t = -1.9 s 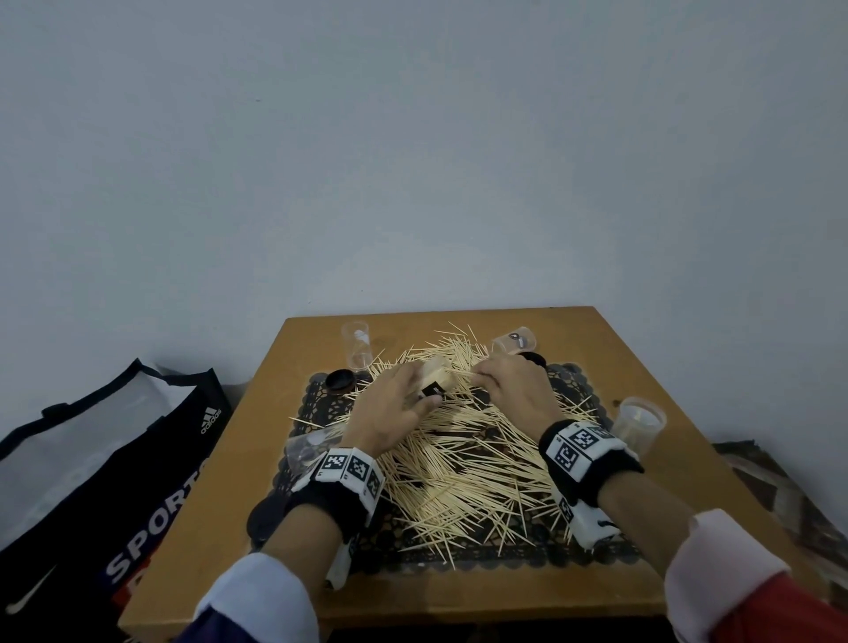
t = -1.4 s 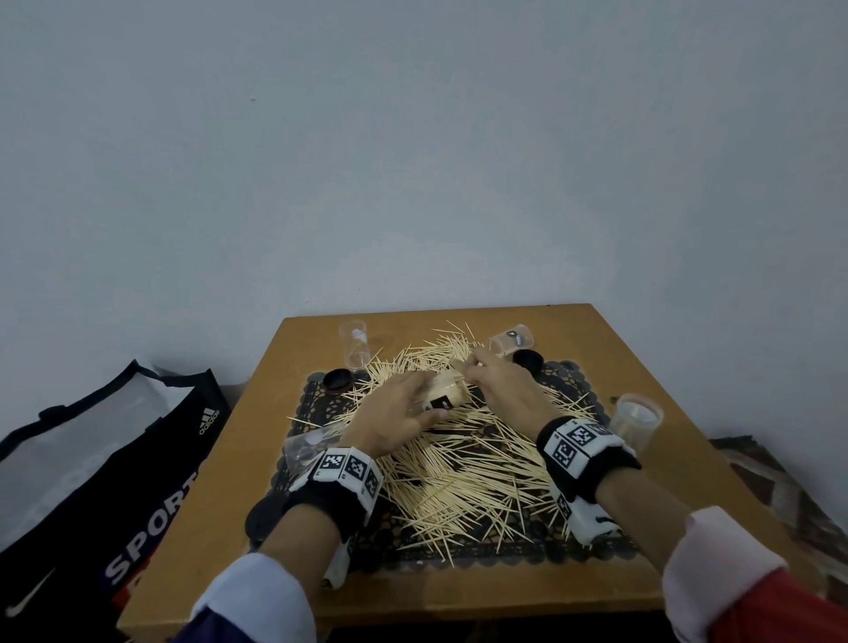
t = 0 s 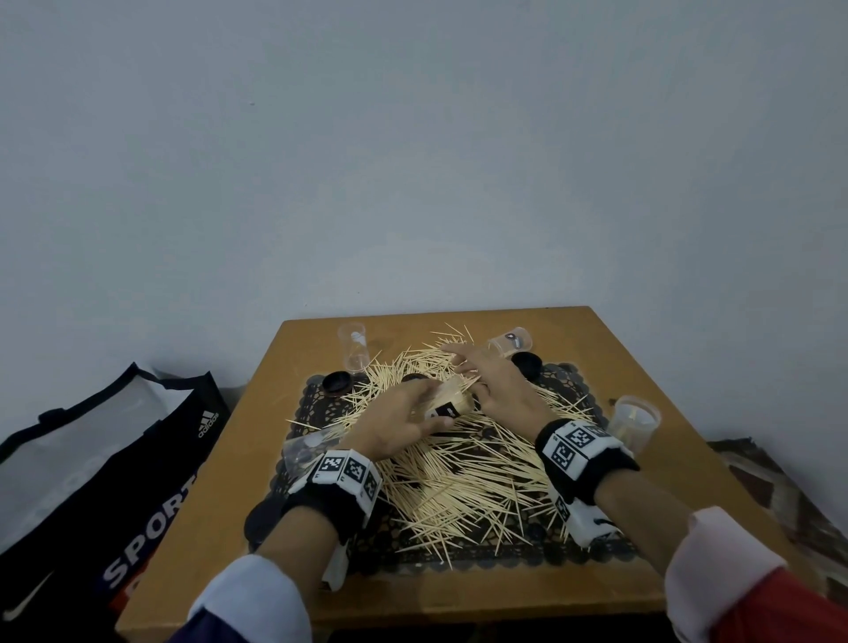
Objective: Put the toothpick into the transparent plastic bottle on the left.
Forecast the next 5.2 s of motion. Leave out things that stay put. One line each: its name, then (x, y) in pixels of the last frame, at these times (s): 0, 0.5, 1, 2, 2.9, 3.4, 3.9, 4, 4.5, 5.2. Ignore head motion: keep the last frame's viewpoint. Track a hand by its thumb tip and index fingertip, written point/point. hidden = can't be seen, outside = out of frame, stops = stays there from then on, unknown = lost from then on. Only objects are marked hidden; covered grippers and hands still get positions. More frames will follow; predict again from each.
clear plastic bottle with black label: (447, 399) (439, 390) (434, 383) (431, 384) (415, 377) (422, 381) (427, 387) (433, 388) (438, 391) (445, 399)
small bunch of wooden toothpicks: hidden hidden hidden hidden (457, 390) (454, 372) (451, 377) (453, 377) (455, 377) hidden
left hand: (455, 418)/(440, 382) (448, 405)/(430, 378) (443, 398)/(424, 376) (433, 407)/(418, 366) (418, 391)/(400, 361) (426, 399)/(412, 364) (437, 403)/(419, 362) (441, 407)/(425, 365) (446, 408)/(428, 371) (454, 418)/(440, 378)
right hand: (478, 389)/(442, 347) (469, 377)/(447, 360) (470, 395)/(440, 354) (446, 398)/(441, 355) (468, 385)/(474, 388) (466, 366)/(468, 365) (463, 376)/(462, 370) (464, 376)/(460, 369) (483, 381)/(446, 350) (477, 397)/(431, 348)

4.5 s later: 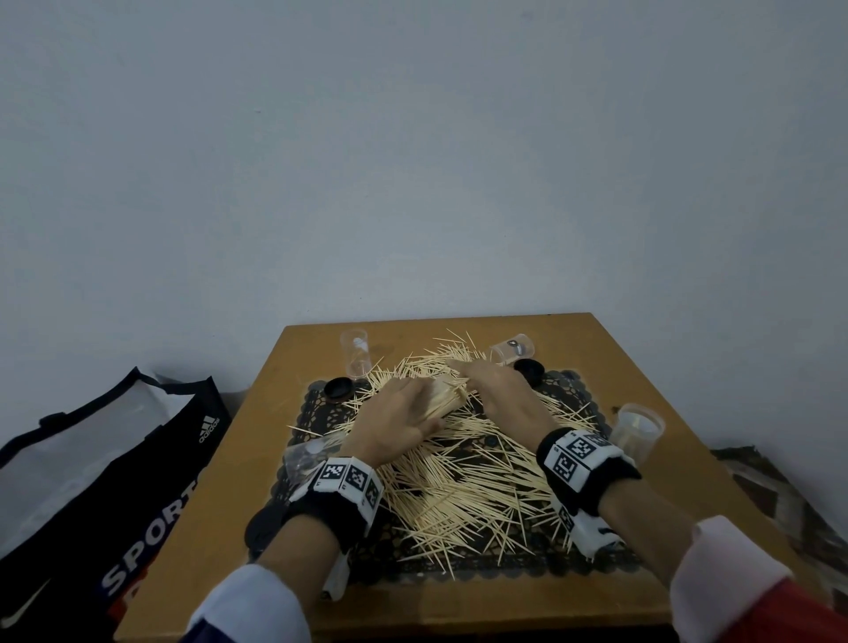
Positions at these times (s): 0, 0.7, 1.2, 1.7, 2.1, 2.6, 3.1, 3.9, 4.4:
clear plastic bottle with black label: (440, 398) (447, 406) (443, 396) (441, 393) (437, 389) (434, 384) (429, 383) stops
small bunch of wooden toothpicks: hidden hidden hidden hidden hidden hidden hidden (454, 426) (459, 390)
left hand: (448, 416)/(430, 377) (456, 425)/(442, 385) (450, 416)/(430, 383) (450, 415)/(431, 379) (447, 409)/(429, 385) (446, 406)/(426, 379) (444, 403)/(423, 376) (439, 399)/(413, 370) (430, 406)/(415, 367)
right hand: (486, 389)/(448, 357) (480, 405)/(434, 355) (472, 390)/(428, 352) (470, 384)/(454, 329) (460, 402)/(443, 339) (461, 399)/(449, 352) (460, 391)/(438, 356) (466, 429)/(470, 420) (471, 386)/(477, 391)

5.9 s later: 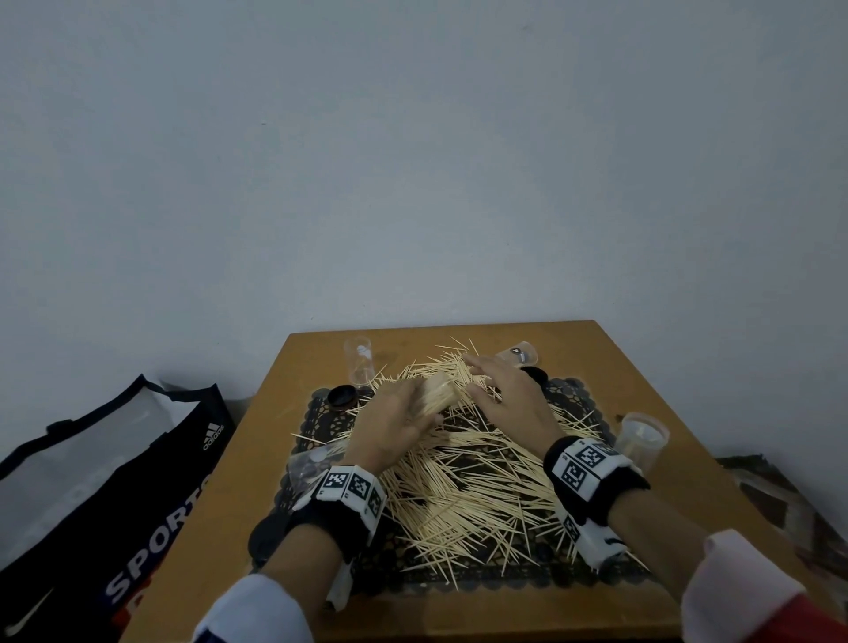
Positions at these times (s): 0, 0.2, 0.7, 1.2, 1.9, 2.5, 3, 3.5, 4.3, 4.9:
clear plastic bottle with black label: (436, 395) (437, 396) (432, 392) (431, 396) (434, 400) (448, 407) (450, 411) (445, 404) stops
small bunch of wooden toothpicks: hidden hidden hidden (456, 437) (462, 392) (464, 395) hidden hidden hidden hidden
left hand: (444, 412)/(425, 377) (447, 414)/(426, 379) (442, 409)/(419, 380) (441, 412)/(418, 381) (436, 414)/(424, 376) (454, 425)/(441, 390) (460, 428)/(447, 392) (453, 419)/(437, 384) stops
right hand: (469, 383)/(463, 351) (472, 410)/(444, 368) (475, 405)/(451, 363) (465, 432)/(472, 430) (470, 389)/(473, 392) (469, 392)/(461, 387) (471, 391)/(456, 374) (480, 387)/(463, 375) (479, 411)/(445, 365) (474, 383)/(456, 371)

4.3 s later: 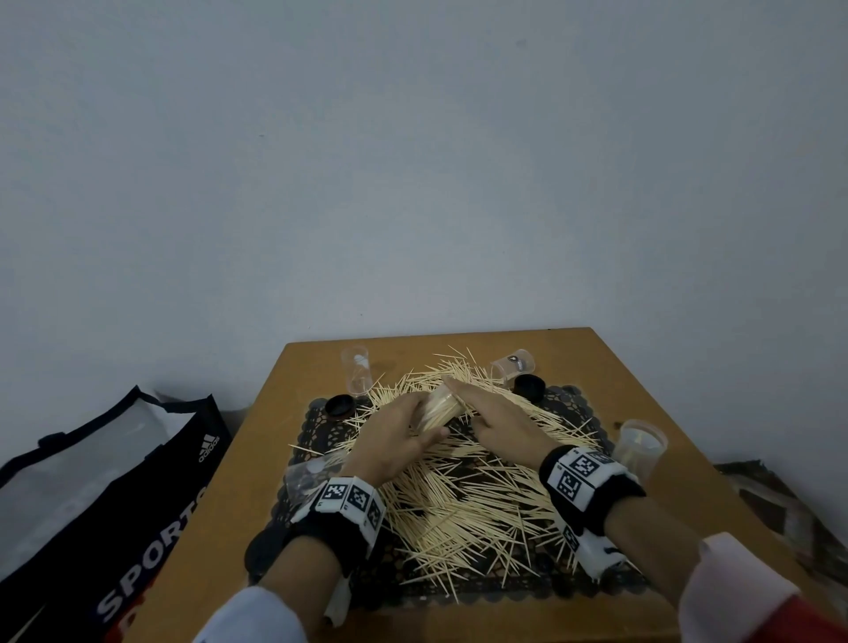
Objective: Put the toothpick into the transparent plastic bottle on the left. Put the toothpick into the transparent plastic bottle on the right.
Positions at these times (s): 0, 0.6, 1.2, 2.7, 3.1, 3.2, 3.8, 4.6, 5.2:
clear plastic bottle with black label: (439, 410) (444, 410) (448, 423) (420, 390) (428, 396) (430, 396) (426, 395) (428, 410) (581, 367)
round black bottle lid: (529, 387) (529, 387) (529, 387) (446, 360) (436, 375) (437, 376) (436, 370) (446, 397) (593, 344)
left hand: (451, 426)/(431, 394) (455, 430)/(435, 394) (463, 442)/(444, 404) (436, 402)/(408, 381) (443, 405)/(418, 368) (444, 408)/(423, 372) (441, 407)/(430, 396) (446, 421)/(424, 391) (433, 415)/(421, 383)
right hand: (477, 420)/(443, 374) (472, 392)/(454, 379) (464, 398)/(459, 391) (452, 387)/(437, 354) (452, 400)/(423, 365) (454, 401)/(425, 368) (424, 373)/(433, 377) (420, 378)/(434, 393) (572, 347)/(583, 335)

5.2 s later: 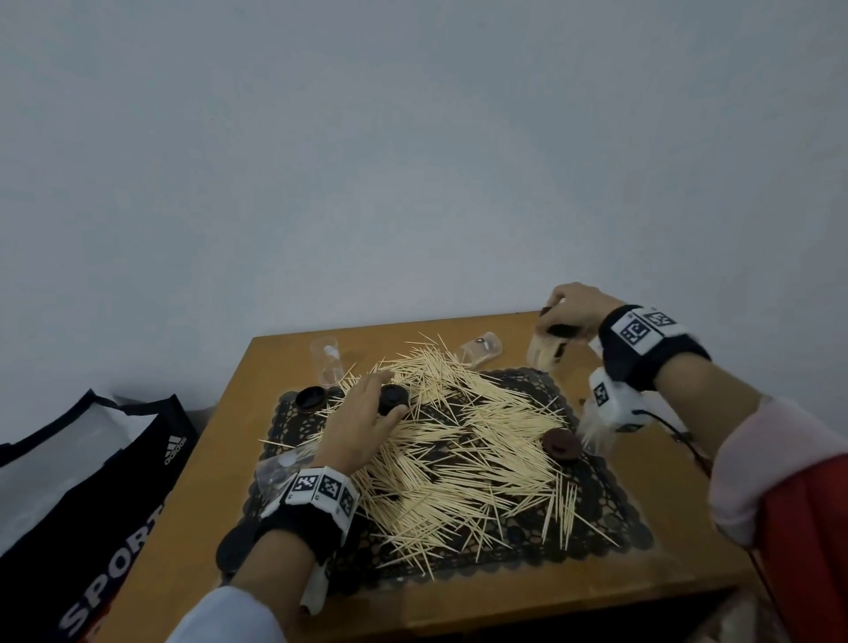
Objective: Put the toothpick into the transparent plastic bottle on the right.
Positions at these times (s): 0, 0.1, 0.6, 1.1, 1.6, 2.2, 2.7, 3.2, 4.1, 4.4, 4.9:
clear plastic bottle with black label: (547, 347) (573, 356) (580, 374) hidden hidden (582, 376) stops
round black bottle lid: (558, 325) (581, 332) (582, 351) stops
clear plastic bottle with white label: (598, 430) (598, 430) (598, 430) (610, 434) (470, 404) (411, 411) (411, 411) (410, 411) (408, 407) stops
small bunch of wooden toothpicks: hidden hidden hidden hidden hidden hidden hidden (476, 409) (465, 398) (464, 386) (444, 391)
left hand: (406, 401)/(393, 371) (404, 402)/(393, 371) (403, 407)/(397, 378) (401, 408)/(401, 385) (431, 424)/(412, 388) (419, 424)/(406, 382) (420, 426)/(405, 385) (422, 428)/(406, 390) (426, 424)/(404, 392) (425, 422)/(405, 390) (426, 419)/(404, 384)
right hand: (538, 329)/(548, 317) (561, 339)/(571, 324) (577, 368)/(568, 341) (557, 422)/(570, 406) (458, 391)/(449, 369) (507, 444)/(500, 384) (494, 428)/(488, 396) (487, 417)/(501, 407) (483, 404)/(485, 404) (475, 393)/(479, 396) (443, 398)/(449, 401)

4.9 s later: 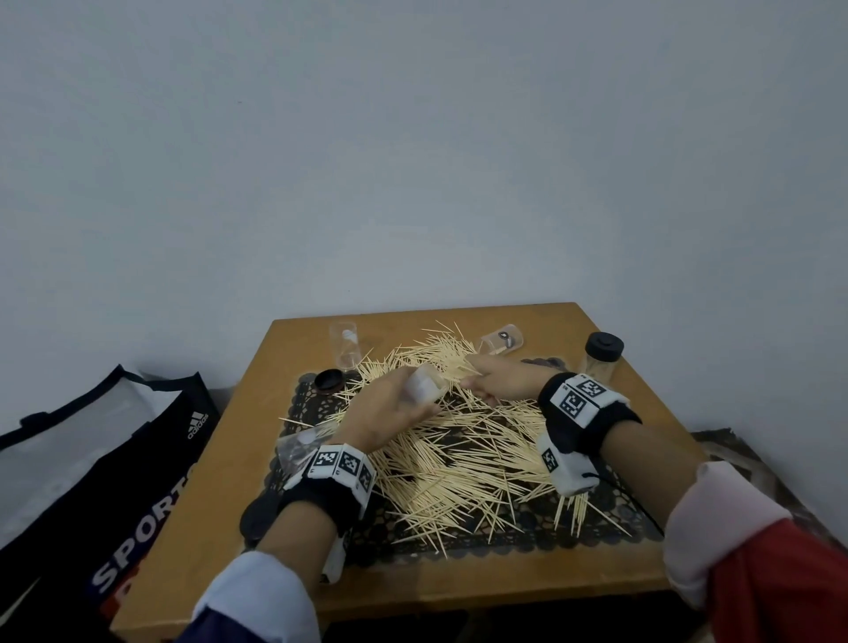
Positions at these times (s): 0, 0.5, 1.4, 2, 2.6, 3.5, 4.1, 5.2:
clear plastic bottle with white label: (423, 386) (414, 386) (425, 390) (422, 385) (421, 383) (415, 369) (418, 375) (412, 376)
small bunch of wooden toothpicks: (460, 378) (456, 375) (444, 384) (436, 376) hidden hidden hidden hidden
left hand: (442, 404)/(421, 370) (433, 402)/(414, 377) (446, 412)/(426, 378) (441, 403)/(420, 375) (442, 400)/(419, 373) (439, 391)/(409, 344) (434, 396)/(417, 354) (429, 387)/(403, 357)
right hand: (459, 384)/(465, 387) (463, 375)/(468, 379) (452, 391)/(448, 389) (444, 381)/(433, 375) (421, 357)/(420, 346) (425, 370)/(426, 345) (428, 383)/(426, 351) (447, 415)/(440, 379)

